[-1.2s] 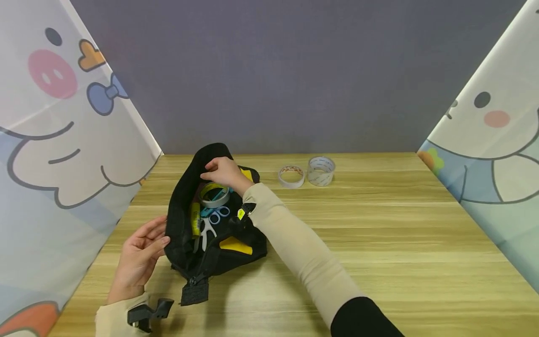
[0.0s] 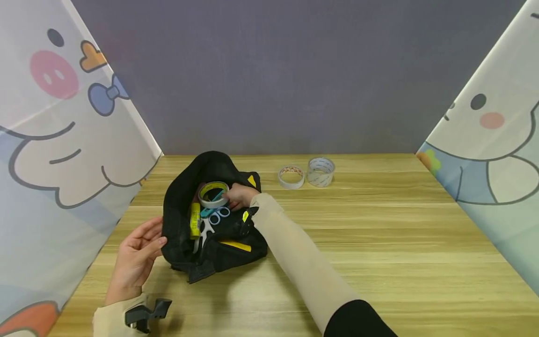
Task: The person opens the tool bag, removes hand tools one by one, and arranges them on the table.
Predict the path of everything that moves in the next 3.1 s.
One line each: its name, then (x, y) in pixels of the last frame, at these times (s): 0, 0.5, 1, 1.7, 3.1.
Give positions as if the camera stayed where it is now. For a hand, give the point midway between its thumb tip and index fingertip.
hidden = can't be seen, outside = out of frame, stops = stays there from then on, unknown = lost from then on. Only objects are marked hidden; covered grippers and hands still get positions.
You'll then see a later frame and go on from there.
white tape roll with yellow core: (213, 195) (213, 197) (206, 197) (202, 196) (239, 171)
right hand: (221, 196) (221, 194) (214, 192) (207, 187) (251, 163)

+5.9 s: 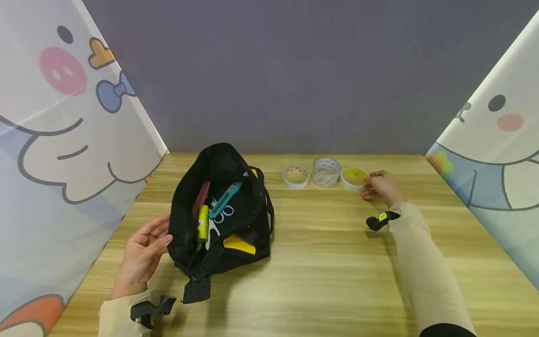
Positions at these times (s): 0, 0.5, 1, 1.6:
right hand: (370, 177) (338, 166) (299, 162) (252, 157)

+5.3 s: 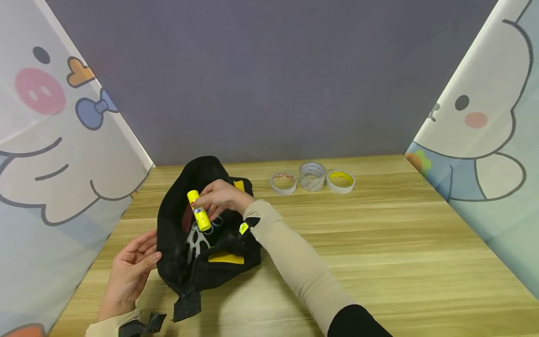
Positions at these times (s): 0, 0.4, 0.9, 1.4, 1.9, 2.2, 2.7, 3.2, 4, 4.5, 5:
yellow glue stick: (199, 211) (211, 203) (239, 190) (276, 180) (316, 172) (339, 168) (364, 169) (366, 175) stops
right hand: (189, 208) (203, 199) (233, 185) (274, 176) (318, 167) (344, 163) (370, 166) (373, 172) (377, 159) (327, 153) (248, 154)

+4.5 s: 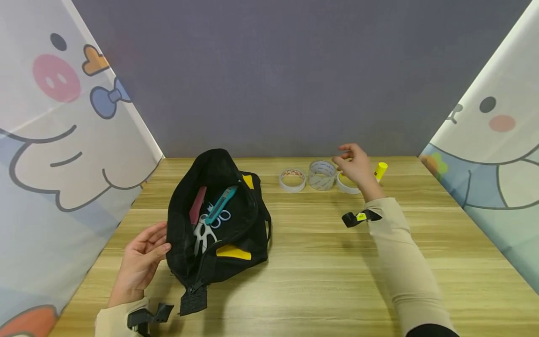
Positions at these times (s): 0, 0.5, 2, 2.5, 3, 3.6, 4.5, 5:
teal utility knife: (221, 205) (221, 205) (217, 210) (218, 209) (217, 209) (211, 204) (220, 195) (248, 191)
right hand: (338, 152) (259, 150) (213, 208) (216, 212) (215, 215) (207, 211) (218, 200) (249, 188)

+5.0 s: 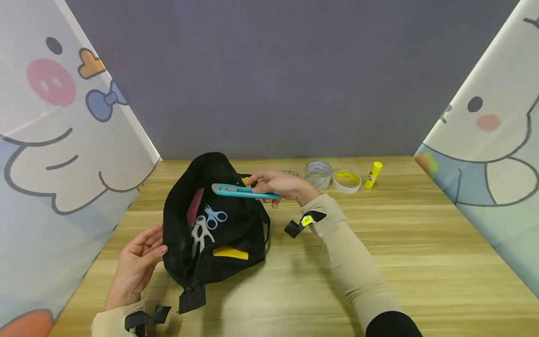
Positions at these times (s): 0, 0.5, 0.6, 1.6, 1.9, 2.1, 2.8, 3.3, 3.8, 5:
teal utility knife: (245, 192) (282, 182) (285, 182) (334, 176) (350, 177) (361, 178) (396, 183) (400, 181) (390, 186) (383, 193)
right hand: (247, 189) (287, 177) (293, 175) (343, 162) (361, 159) (371, 161) (401, 162) (400, 162) (394, 171) (391, 184)

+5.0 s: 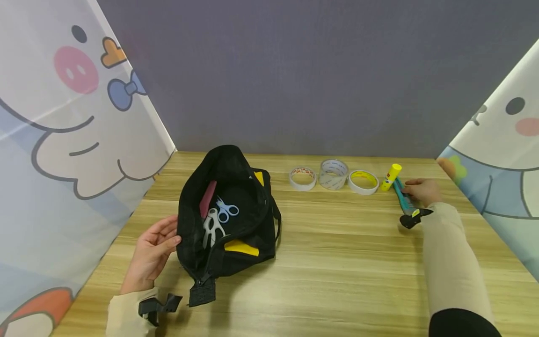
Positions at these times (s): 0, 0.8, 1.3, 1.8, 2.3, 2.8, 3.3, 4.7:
right hand: (411, 187) (408, 172) (350, 160) (290, 169) (228, 179) (194, 185) (204, 203) (210, 222)

